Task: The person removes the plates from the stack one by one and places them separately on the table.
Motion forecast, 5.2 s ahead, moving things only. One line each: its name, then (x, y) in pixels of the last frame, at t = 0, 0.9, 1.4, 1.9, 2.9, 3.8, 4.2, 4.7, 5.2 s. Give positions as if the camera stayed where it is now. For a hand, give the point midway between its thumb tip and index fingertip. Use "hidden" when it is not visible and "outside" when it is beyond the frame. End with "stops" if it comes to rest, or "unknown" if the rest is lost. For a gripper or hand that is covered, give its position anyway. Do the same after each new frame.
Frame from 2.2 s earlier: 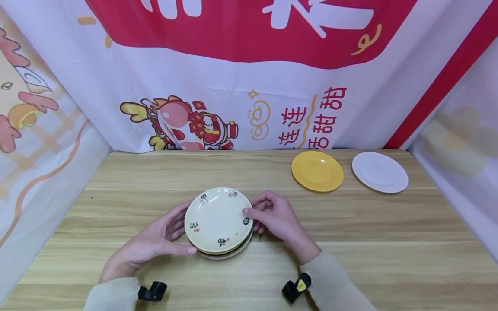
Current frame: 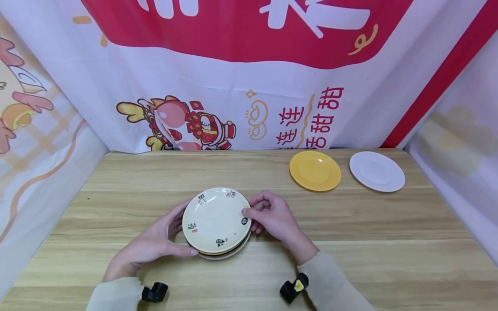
cream plate with small printed motifs: (217, 220) (222, 218) (228, 215) (232, 202) (241, 182) (246, 174) (251, 172) stops
right hand: (243, 208) (246, 205) (250, 200) (255, 194) (262, 187) (266, 184) stops

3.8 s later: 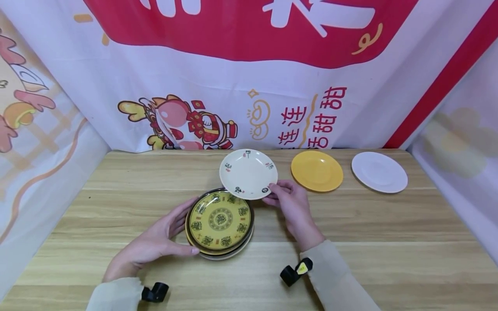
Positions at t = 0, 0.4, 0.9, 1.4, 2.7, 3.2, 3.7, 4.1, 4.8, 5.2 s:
right hand: (267, 184) (269, 183) (268, 182) (268, 181) (257, 192) (243, 207) stops

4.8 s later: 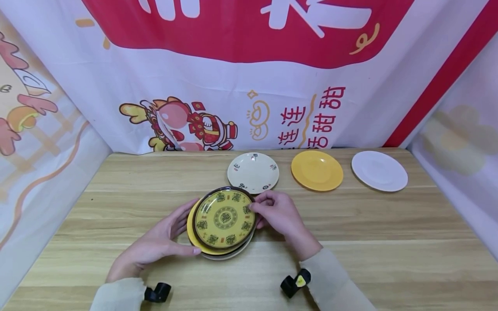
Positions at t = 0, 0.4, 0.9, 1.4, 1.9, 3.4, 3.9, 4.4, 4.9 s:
olive patterned plate with dark rim: (226, 218) (226, 217) (225, 217) (224, 214) (225, 209) (266, 210) (287, 212) (303, 213) (304, 215)
right hand: (246, 205) (246, 205) (245, 205) (246, 204) (249, 202) (290, 208) (308, 213) (324, 217) (325, 219)

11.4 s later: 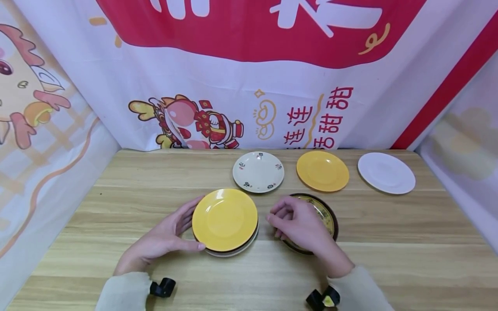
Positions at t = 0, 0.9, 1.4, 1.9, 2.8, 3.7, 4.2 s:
right hand: (265, 215) (252, 216) stops

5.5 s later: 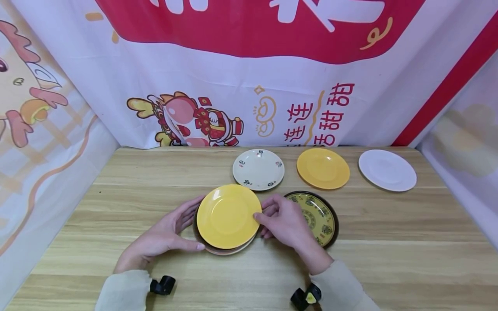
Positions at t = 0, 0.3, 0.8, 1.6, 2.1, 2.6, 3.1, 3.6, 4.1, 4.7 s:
right hand: (254, 212) (255, 211) (255, 210) (255, 207) (255, 205) (256, 205) (257, 205) (258, 204) stops

